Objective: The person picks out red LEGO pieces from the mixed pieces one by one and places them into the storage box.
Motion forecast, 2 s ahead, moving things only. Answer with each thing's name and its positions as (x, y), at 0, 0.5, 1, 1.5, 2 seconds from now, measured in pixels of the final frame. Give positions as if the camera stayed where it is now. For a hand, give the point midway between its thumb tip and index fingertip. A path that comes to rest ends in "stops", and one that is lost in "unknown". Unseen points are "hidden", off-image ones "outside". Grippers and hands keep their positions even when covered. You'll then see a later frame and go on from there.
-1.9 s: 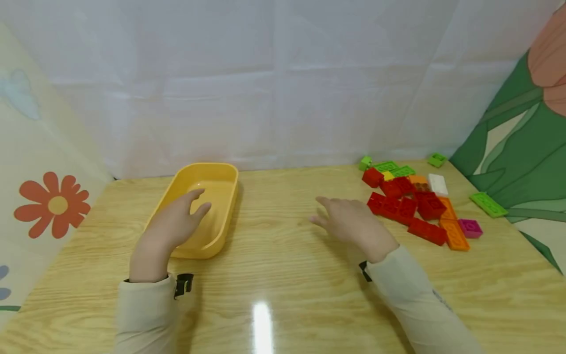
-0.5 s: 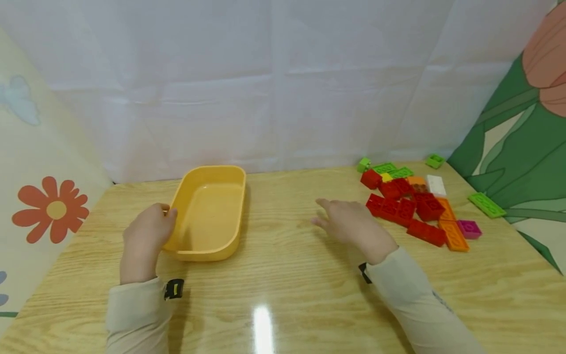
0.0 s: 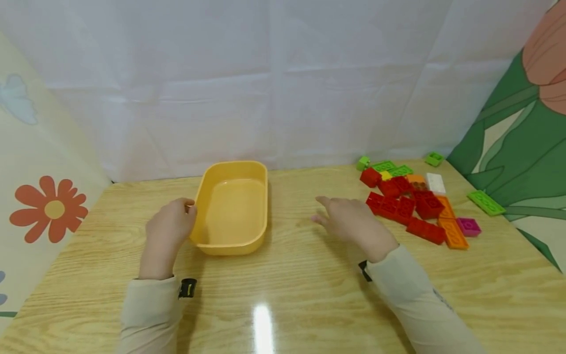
yellow storage box: (231, 207) (257, 206) (276, 203) stops
left hand: (203, 205) (230, 202) (249, 202) (250, 200) (253, 199)
right hand: (326, 209) (328, 204) (340, 196) (361, 194) (374, 196)

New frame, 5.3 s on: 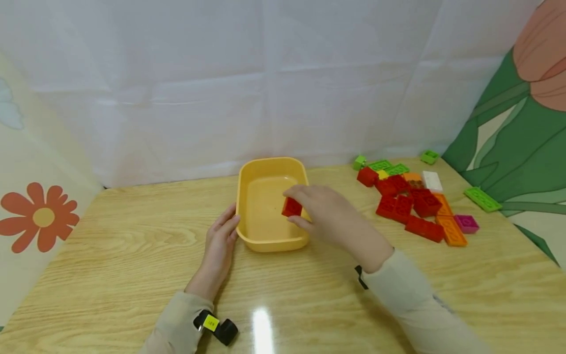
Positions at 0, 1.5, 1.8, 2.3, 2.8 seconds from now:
small red LEGO brick: (292, 207) (296, 228) stops
right hand: (298, 209) (304, 217) (315, 204) (354, 193) (373, 193)

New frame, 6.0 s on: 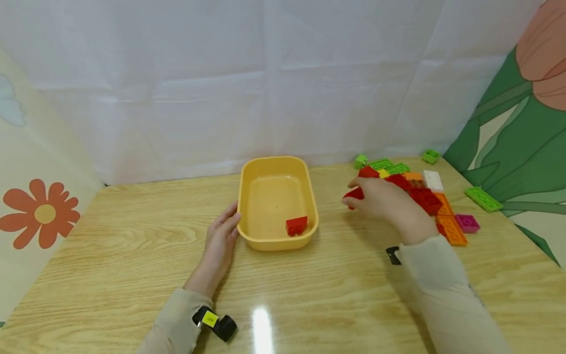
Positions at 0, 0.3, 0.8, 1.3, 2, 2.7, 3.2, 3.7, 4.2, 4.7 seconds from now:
red LEGO brick: (355, 196) (342, 194) (317, 195) (297, 209) (293, 221) stops
right hand: (358, 194) (344, 193) (321, 196) (302, 211) (294, 221) (295, 223) (294, 223) (294, 222) (304, 210) (320, 198)

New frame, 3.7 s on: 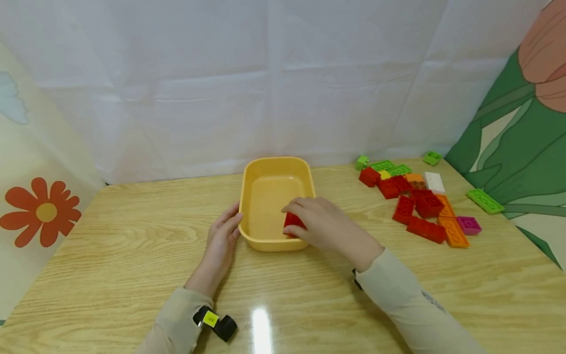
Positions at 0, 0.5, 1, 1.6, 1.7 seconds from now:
right hand: (296, 223) (305, 211) (322, 199) (342, 190) (345, 188)

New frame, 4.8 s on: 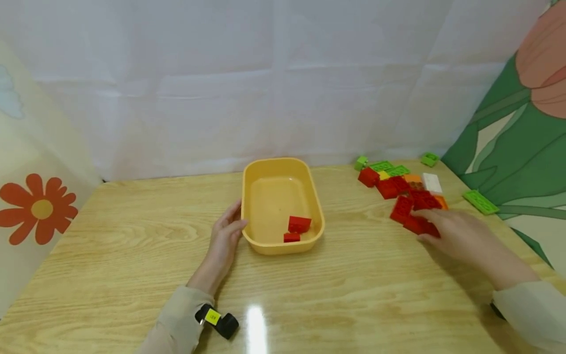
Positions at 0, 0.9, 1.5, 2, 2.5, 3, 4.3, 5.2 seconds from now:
long red LEGO brick: (422, 226) (431, 227) (414, 215) (375, 210) (347, 203) (329, 200) (285, 225) (285, 226)
right hand: (427, 227) (436, 226) (420, 216) (382, 210) (354, 205) (337, 200) (296, 225) (296, 224)

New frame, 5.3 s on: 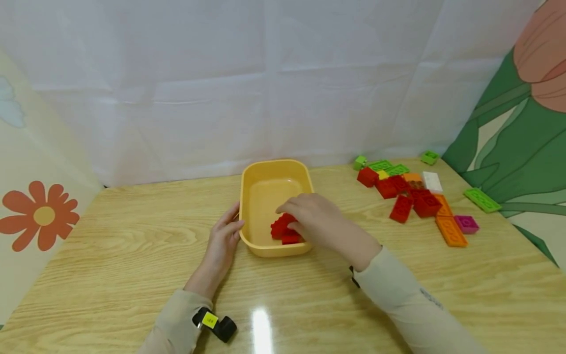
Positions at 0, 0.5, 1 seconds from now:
right hand: (296, 222) (321, 201) (357, 190)

